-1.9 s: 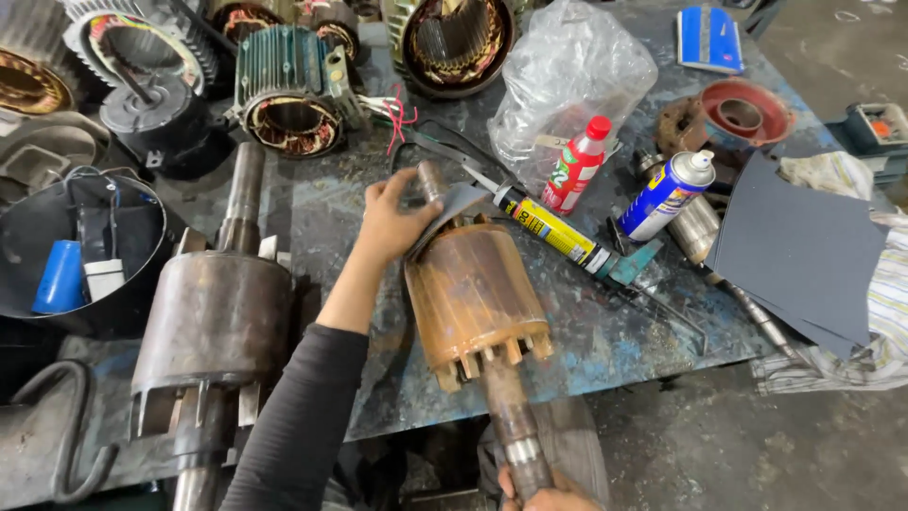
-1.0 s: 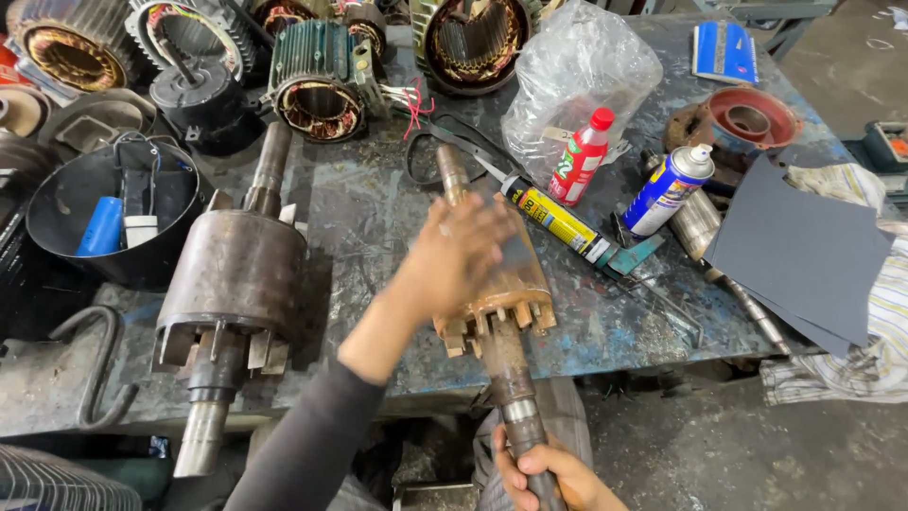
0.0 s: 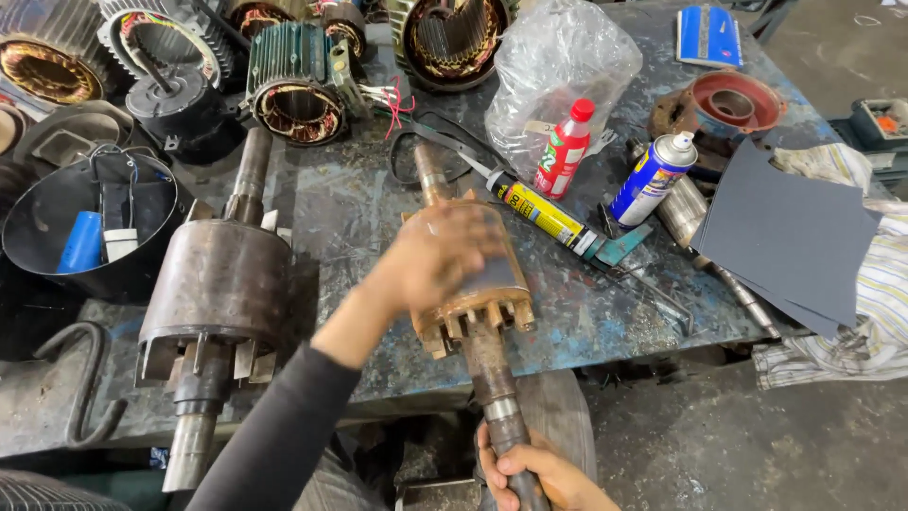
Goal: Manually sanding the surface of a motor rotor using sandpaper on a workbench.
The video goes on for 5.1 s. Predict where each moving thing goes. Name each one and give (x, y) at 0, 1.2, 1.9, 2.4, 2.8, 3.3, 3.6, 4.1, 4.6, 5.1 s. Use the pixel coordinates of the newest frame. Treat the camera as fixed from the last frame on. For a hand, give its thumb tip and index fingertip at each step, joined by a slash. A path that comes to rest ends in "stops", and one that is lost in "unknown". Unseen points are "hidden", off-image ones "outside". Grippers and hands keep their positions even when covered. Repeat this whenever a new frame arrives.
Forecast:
small gray sandpaper piece: (471, 265) (481, 280) (486, 281) (490, 281) (491, 280) (469, 224) (485, 284) (463, 228) (464, 228) (479, 269)
left hand: (485, 258)/(507, 249) (490, 283)/(519, 269) (500, 290)/(520, 265) (499, 293)/(530, 274) (506, 286)/(533, 274) (477, 215)/(499, 209) (492, 297)/(527, 286) (470, 224)/(496, 205) (474, 226)/(499, 204) (493, 286)/(516, 260)
right hand: (493, 457)/(481, 441) (498, 450)/(503, 406) (491, 438)/(501, 414) (492, 440)/(499, 408) (491, 441)/(499, 413) (486, 443)/(493, 399) (490, 447)/(500, 415) (488, 439)/(497, 400) stops

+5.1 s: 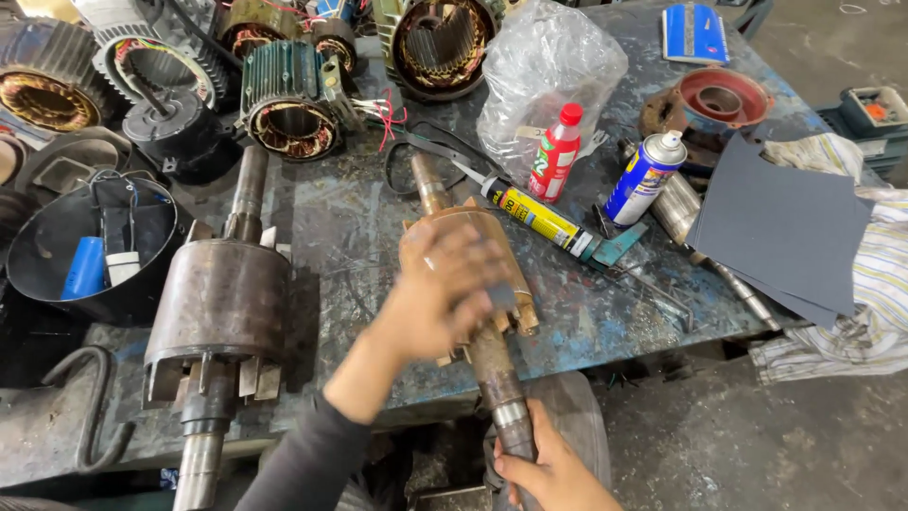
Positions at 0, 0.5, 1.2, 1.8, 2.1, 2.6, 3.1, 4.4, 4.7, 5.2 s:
small gray sandpaper piece: (471, 284) (489, 330) (482, 307) (460, 254) (457, 250) (481, 313) (454, 268) (437, 254) (450, 274) (462, 274)
left hand: (486, 300)/(507, 272) (524, 384)/(539, 331) (506, 321)/(528, 299) (479, 253)/(496, 239) (469, 237)/(488, 228) (514, 329)/(533, 320) (460, 267)/(480, 242) (437, 247)/(450, 214) (454, 272)/(476, 240) (466, 275)/(488, 247)

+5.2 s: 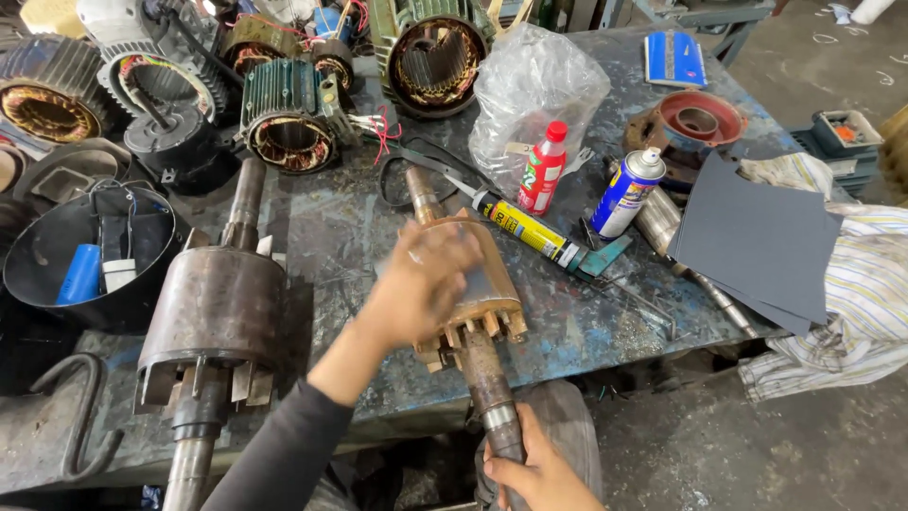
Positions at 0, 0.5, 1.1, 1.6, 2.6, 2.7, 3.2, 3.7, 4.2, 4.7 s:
small gray sandpaper piece: (454, 281) (470, 327) (461, 269) (480, 321) (442, 263) (454, 266) (458, 271) (463, 273) (458, 268) (489, 291)
left hand: (458, 282)/(479, 255) (495, 340)/(519, 323) (480, 266)/(498, 255) (511, 337)/(528, 323) (466, 310)/(485, 292) (464, 318)/(488, 305) (459, 247)/(433, 214) (459, 250)/(437, 214) (441, 250)/(427, 214) (422, 237)/(429, 215)
right hand: (480, 456)/(489, 417) (481, 457)/(489, 418) (480, 455)/(486, 413) (480, 453)/(488, 411) (487, 246)/(485, 212) (500, 238)/(492, 206) (472, 253)/(459, 221) (458, 250)/(473, 210) (430, 239)/(471, 208) (462, 272)/(486, 237)

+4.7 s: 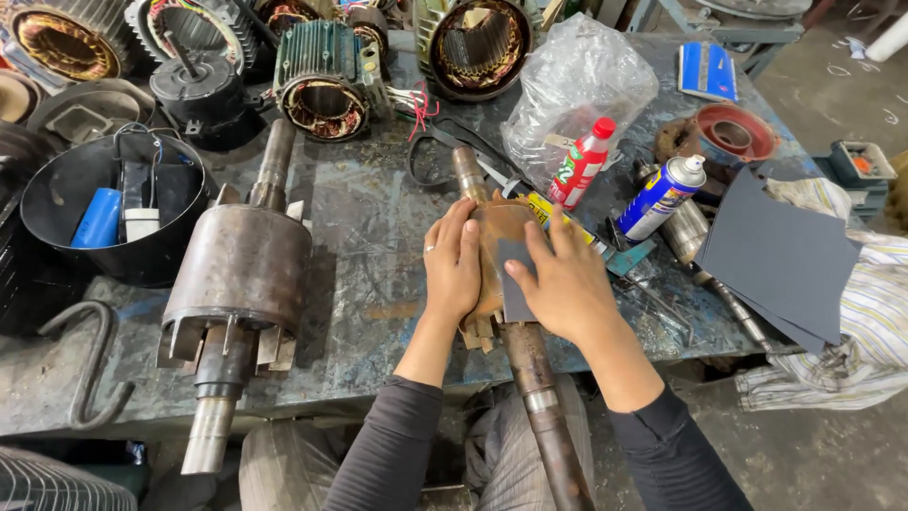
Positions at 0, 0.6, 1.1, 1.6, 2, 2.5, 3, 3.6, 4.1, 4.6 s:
small gray sandpaper piece: (531, 280) (510, 218) (518, 247) (526, 278) (534, 306) hidden hidden hidden (534, 309) hidden
rusty orange motor rotor: (504, 273) (500, 272) (498, 270) (497, 271) (484, 274) stops
left hand: (470, 219)/(475, 198) (460, 223)/(464, 202) (454, 225)/(456, 202) (454, 258)/(451, 229) (522, 364)/(523, 370) (540, 372)/(531, 376) stops
right hand: (507, 259)/(530, 225) (475, 221)/(477, 181) (465, 198)/(466, 166) (476, 218)/(478, 177) (501, 291)/(489, 246) (462, 227)/(454, 193) (452, 209)/(445, 180) (475, 244)/(463, 210) (503, 290)/(483, 251) (467, 236)/(455, 202)

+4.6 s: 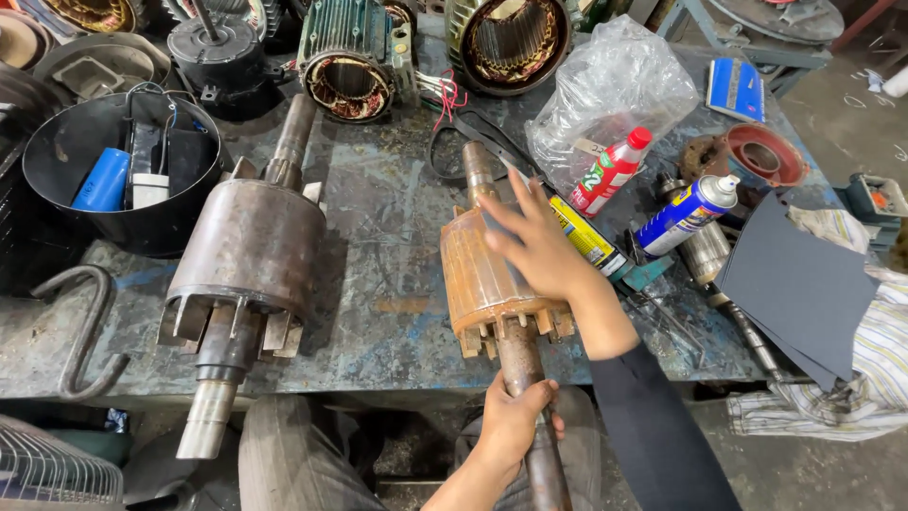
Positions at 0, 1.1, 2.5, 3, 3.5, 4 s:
right hand: (490, 234)/(480, 197) (493, 239)/(482, 202) (487, 225)/(479, 188) (514, 294)/(502, 245) (505, 252)/(498, 206) (485, 200)/(474, 169)

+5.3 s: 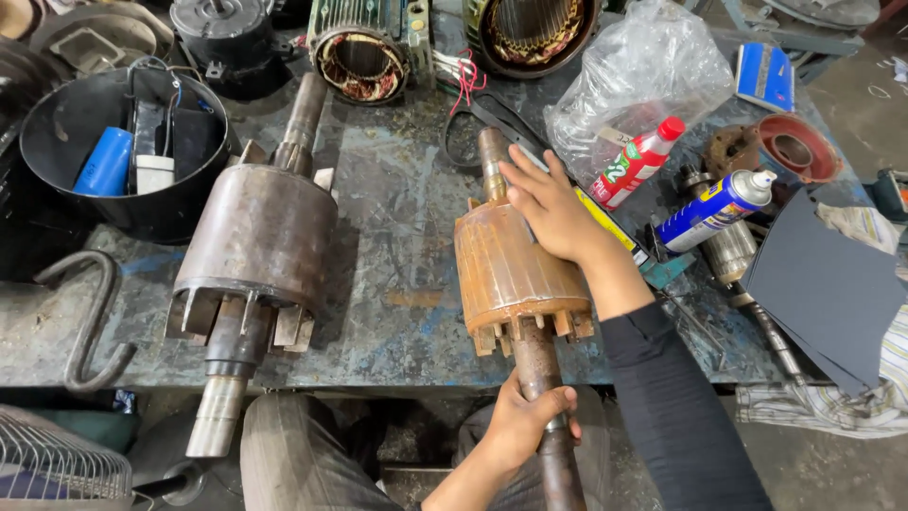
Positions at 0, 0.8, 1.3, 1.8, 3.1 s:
small gray sandpaper piece: hidden (557, 290) hidden hidden (476, 281)
rusty orange motor rotor: (519, 270) (514, 272) (513, 272) (506, 272) (495, 273)
left hand: (575, 388)/(552, 378) (570, 390)/(548, 385) (564, 389)/(545, 387) (557, 388)/(552, 400) (546, 382)/(547, 404)
right hand: (513, 190)/(501, 163) (527, 254)/(512, 207) (508, 188)/(493, 163) (514, 237)/(499, 193) (460, 292)/(431, 268)

